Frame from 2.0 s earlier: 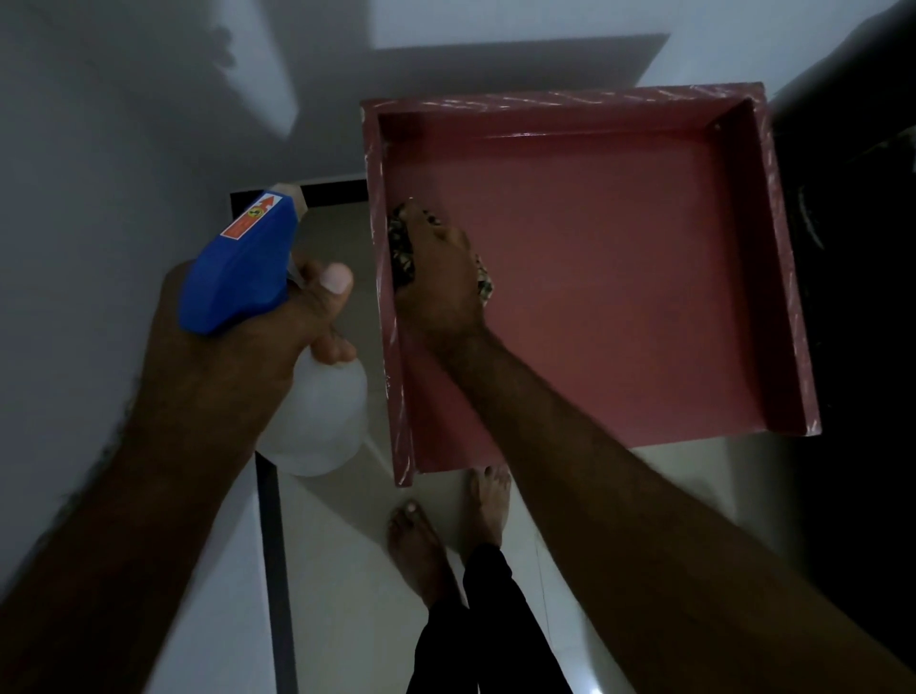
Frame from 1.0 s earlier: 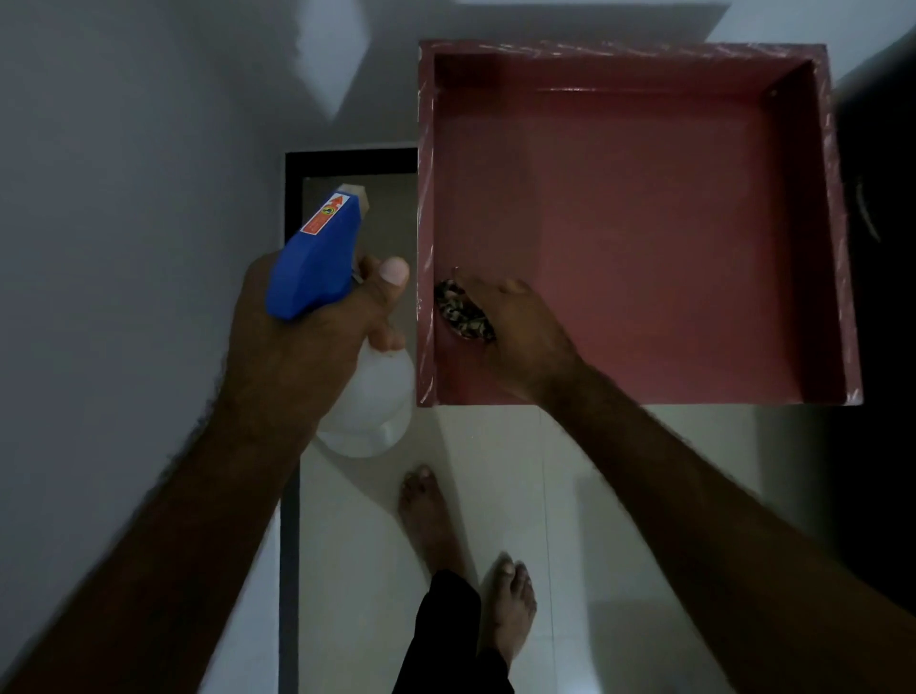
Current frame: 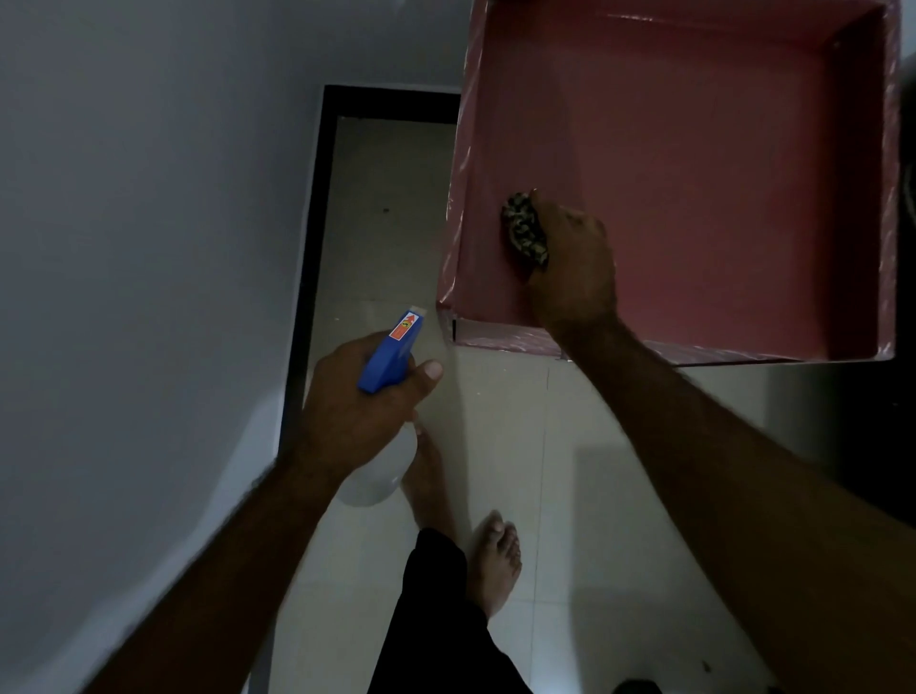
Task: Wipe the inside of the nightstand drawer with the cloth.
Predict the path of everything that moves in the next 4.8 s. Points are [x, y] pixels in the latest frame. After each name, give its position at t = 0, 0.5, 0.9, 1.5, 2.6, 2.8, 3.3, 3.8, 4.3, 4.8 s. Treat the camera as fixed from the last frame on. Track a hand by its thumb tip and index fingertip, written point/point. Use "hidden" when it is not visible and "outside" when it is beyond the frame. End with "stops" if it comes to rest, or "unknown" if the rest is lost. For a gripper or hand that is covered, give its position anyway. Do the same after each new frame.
white spray bottle with blue trigger head: [389, 368] [394, 314] [398, 255] [410, 165] [411, 78] [407, 104] [377, 165] [348, 203] [355, 309] [345, 294]
dark checkered cloth: [527, 230] [526, 231] [526, 233] [524, 237] [524, 242] [526, 242] [524, 239] [497, 298] [511, 285] [480, 303]
left hand: [436, 362]/[411, 381] [434, 312]/[409, 328] [442, 256]/[413, 274] [459, 167]/[430, 186] [462, 84]/[432, 106] [454, 104]/[430, 131] [428, 160]/[408, 181] [399, 196]/[383, 217] [406, 306]/[388, 327] [400, 285]/[380, 305]
right hand: [545, 270]/[547, 199] [543, 272]/[543, 201] [545, 277]/[545, 201] [533, 283]/[542, 203] [540, 291]/[547, 203] [540, 289]/[543, 206] [545, 278]/[531, 201] [533, 318]/[492, 264] [536, 314]/[511, 250] [508, 333]/[457, 280]

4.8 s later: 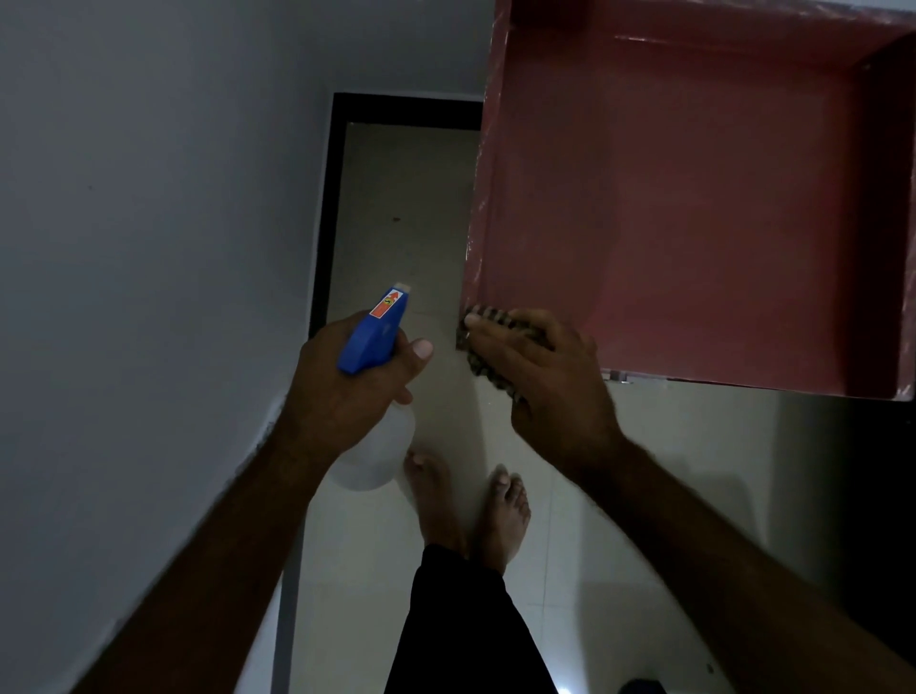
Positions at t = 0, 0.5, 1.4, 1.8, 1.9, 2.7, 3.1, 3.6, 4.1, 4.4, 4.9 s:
white spray bottle with blue trigger head: [371, 348] [375, 333] [385, 323] [381, 313] [379, 312] [384, 283] [390, 268] [405, 257] [395, 222] [387, 209] [393, 190]
dark checkered cloth: [501, 346] [494, 353] [479, 334] [480, 346] [480, 324] [483, 339] [487, 274] [484, 263] [492, 245] [492, 265] [489, 251]
left hand: [425, 341]/[404, 355] [429, 327]/[411, 340] [442, 313]/[426, 329] [437, 304]/[420, 321] [437, 304]/[418, 319] [436, 281]/[421, 293] [445, 269]/[430, 274] [458, 259]/[444, 264] [446, 224]/[433, 233] [436, 214]/[420, 222] [443, 195]/[428, 205]
right hand: [528, 375]/[478, 324] [528, 380]/[471, 337] [507, 358]/[461, 299] [518, 361]/[463, 318] [517, 346]/[466, 299] [521, 361]/[467, 321] [489, 314]/[475, 251] [486, 303]/[472, 239] [504, 270]/[482, 217] [496, 299]/[478, 237] [497, 294]/[477, 224]

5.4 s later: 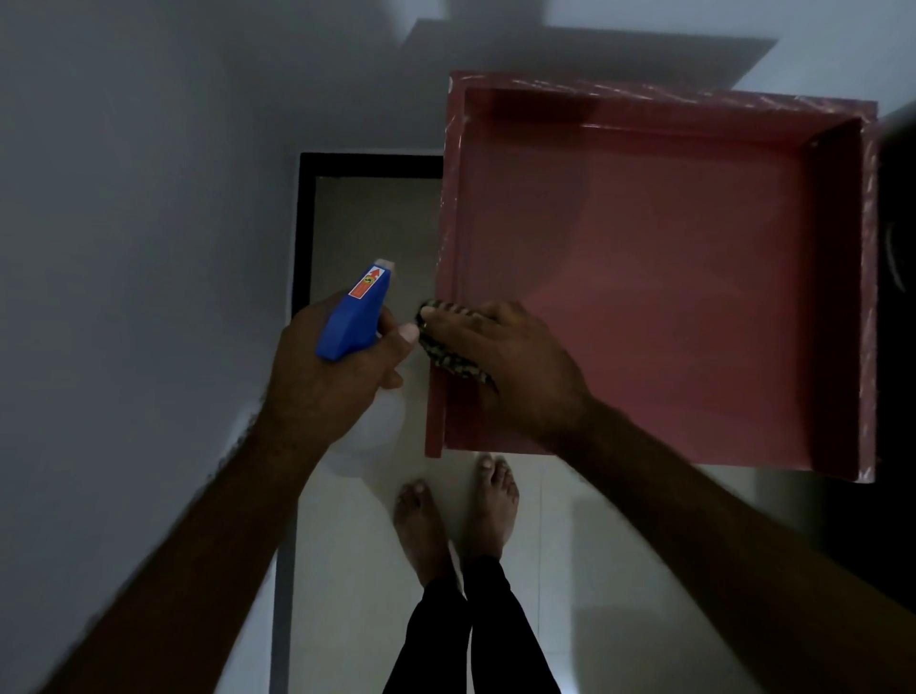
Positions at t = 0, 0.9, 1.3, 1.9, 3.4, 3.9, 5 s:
white spray bottle with blue trigger head: [352, 329] [358, 323] [364, 315] [360, 306] [360, 235] [349, 187] [348, 163]
dark checkered cloth: [452, 345] [449, 319] [450, 322] [457, 304] [461, 227] [461, 223] [461, 156]
left hand: [405, 325]/[391, 330] [412, 316]/[395, 324] [417, 307]/[403, 316] [411, 301]/[396, 310] [414, 230]/[399, 235] [402, 189]/[385, 194] [397, 168]/[377, 178]
right hand: [475, 366]/[438, 314] [479, 343]/[433, 289] [475, 346]/[436, 293] [490, 328]/[451, 270] [482, 248]/[450, 198] [476, 254]/[449, 190] [462, 184]/[446, 125]

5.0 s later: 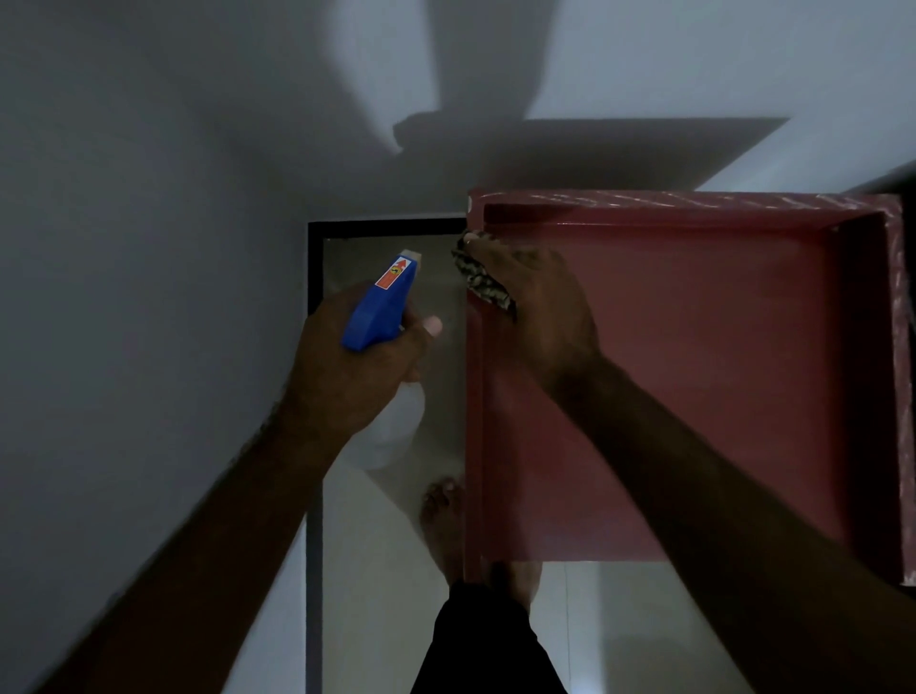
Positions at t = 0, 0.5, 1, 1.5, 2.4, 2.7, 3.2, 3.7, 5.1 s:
white spray bottle with blue trigger head: [379, 319] [385, 318] [385, 305] [393, 292] [416, 257] [412, 247] [451, 241] [535, 244] [619, 237]
dark checkered cloth: [484, 275] [480, 266] [478, 225] [506, 221] [538, 224] [552, 224] [551, 231] [583, 233] [646, 226]
left hand: [429, 322]/[408, 327] [435, 320]/[420, 324] [436, 308]/[420, 310] [445, 294]/[431, 298] [472, 260]/[456, 271] [477, 252]/[449, 265] [532, 248]/[501, 260] [621, 252]/[586, 270] [707, 241]/[650, 251]
right hand: [487, 302]/[468, 246] [486, 287]/[476, 231] [492, 251]/[484, 191] [508, 250]/[514, 187] [534, 265]/[542, 189] [550, 262]/[565, 184] [558, 276]/[564, 192] [582, 280]/[599, 194] [644, 278]/[659, 191]

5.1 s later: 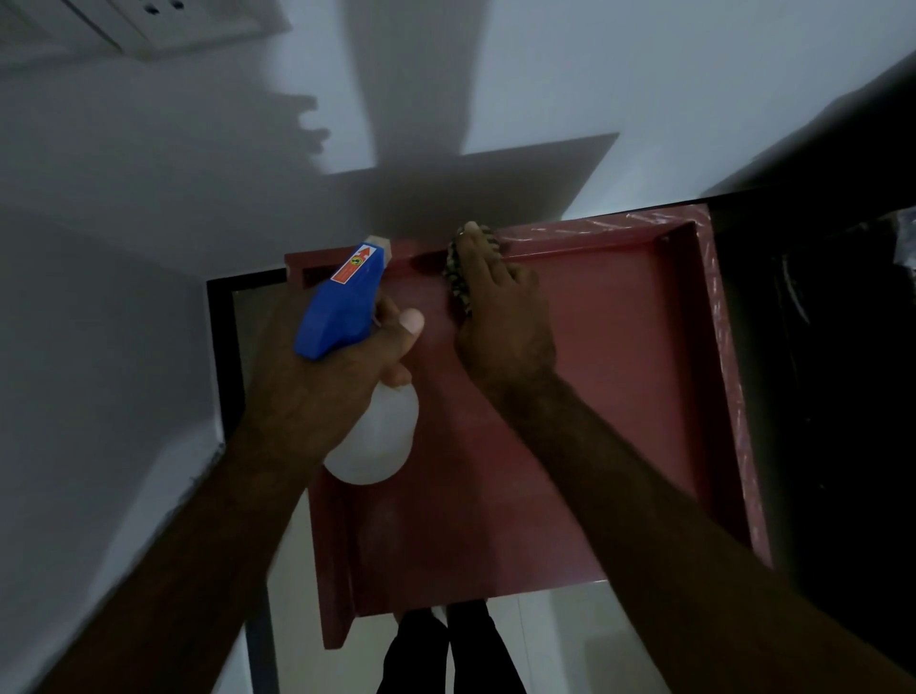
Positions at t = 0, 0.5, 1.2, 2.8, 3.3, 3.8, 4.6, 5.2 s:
white spray bottle with blue trigger head: [342, 319] [386, 311] [429, 307] [531, 292] [524, 296] [515, 296] [517, 318] [562, 317]
dark checkered cloth: [464, 268] [489, 269] [522, 266] hidden hidden [622, 246] [624, 247] [779, 223]
left hand: [420, 314]/[397, 320] [456, 306]/[439, 311] [502, 306]/[473, 315] [575, 299]/[609, 304] [572, 308]/[582, 298] [580, 313]/[555, 315] [593, 336]/[562, 322] [627, 329]/[604, 321]
right hand: [473, 317]/[468, 233] [493, 316]/[492, 233] [536, 312]/[529, 228] unknown

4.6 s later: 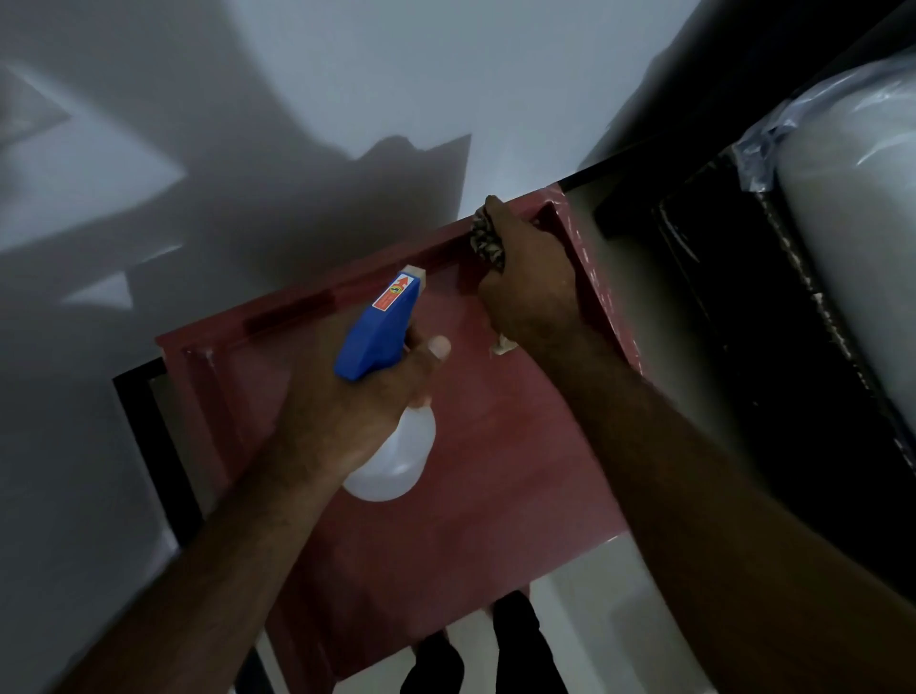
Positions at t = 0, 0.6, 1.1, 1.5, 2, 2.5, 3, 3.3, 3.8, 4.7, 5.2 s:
white spray bottle with blue trigger head: [376, 343] [423, 329] [456, 336] [481, 338] [480, 353] [481, 360] [502, 369] [514, 367] [515, 375] [520, 374] [527, 400]
dark checkered cloth: [490, 242] [617, 186] [586, 189] [580, 199] [581, 206] [582, 216] [600, 228] [592, 219] [600, 238] [617, 275] [645, 339]
left hand: [452, 340]/[425, 334] [488, 324]/[467, 322] [526, 325]/[493, 325] [546, 330]/[526, 317] [545, 340]/[526, 321] [548, 350]/[522, 347] [567, 354]/[549, 338] [579, 358]/[558, 341] [580, 368]/[549, 353] [588, 371]/[553, 370] [587, 401]/[562, 399]
right hand: [499, 283]/[491, 201] [618, 212]/[606, 149] [613, 211]/[567, 162] [568, 231]/[561, 157] [574, 231]/[566, 158] [578, 239]/[569, 171] [590, 256]/[596, 192] [588, 249]/[589, 186] [596, 262]/[596, 199] [618, 294]/[610, 233] [648, 354]/[638, 291]

